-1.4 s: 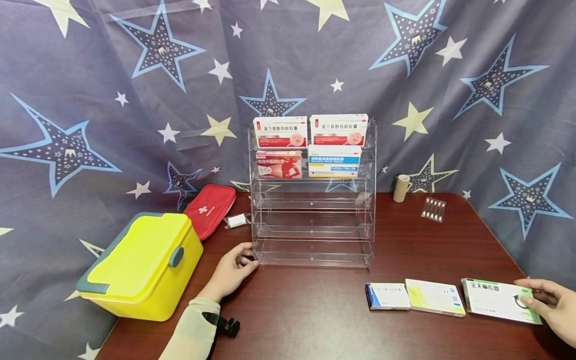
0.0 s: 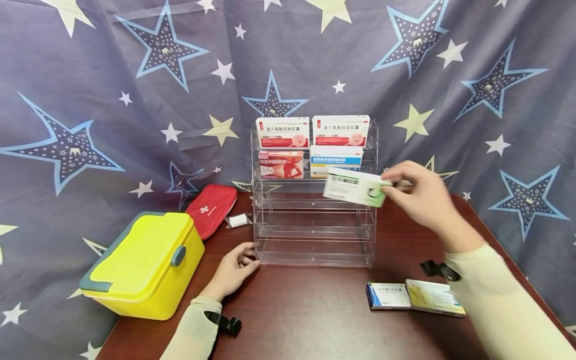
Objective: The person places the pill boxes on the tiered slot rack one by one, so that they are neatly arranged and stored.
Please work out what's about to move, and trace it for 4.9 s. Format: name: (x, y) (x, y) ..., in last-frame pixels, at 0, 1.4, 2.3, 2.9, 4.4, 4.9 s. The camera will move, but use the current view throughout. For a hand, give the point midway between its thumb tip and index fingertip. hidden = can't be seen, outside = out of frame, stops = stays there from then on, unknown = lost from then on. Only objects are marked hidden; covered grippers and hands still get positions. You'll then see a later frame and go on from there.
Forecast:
white and green pill box: (356, 187) (281, 196) stops
right hand: (376, 185) (293, 189) (293, 189) (321, 201) (431, 284) (433, 288)

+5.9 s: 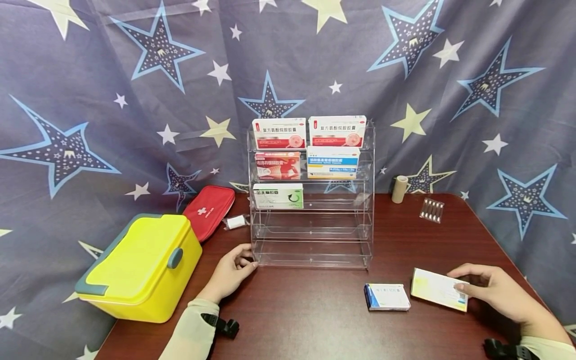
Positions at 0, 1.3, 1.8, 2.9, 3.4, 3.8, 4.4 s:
white and yellow pill box: (440, 290) (402, 193) (341, 179) (331, 197) stops
right hand: (443, 279) (415, 193) (349, 175) (335, 191) stops

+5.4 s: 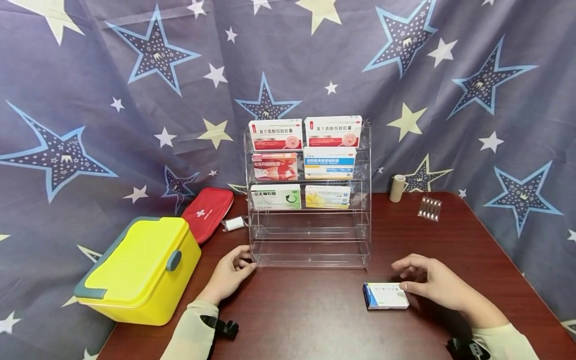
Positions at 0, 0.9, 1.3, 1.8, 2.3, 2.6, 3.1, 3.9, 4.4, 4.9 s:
small white and blue pill box: (386, 296) (386, 296) (388, 296) (389, 291) (386, 269) (364, 237) (306, 215) (277, 224) (271, 227) (272, 227)
right hand: (387, 275) (387, 290) (390, 292) (394, 285) (392, 263) (370, 234) (311, 215) (281, 222) (277, 223) (277, 225)

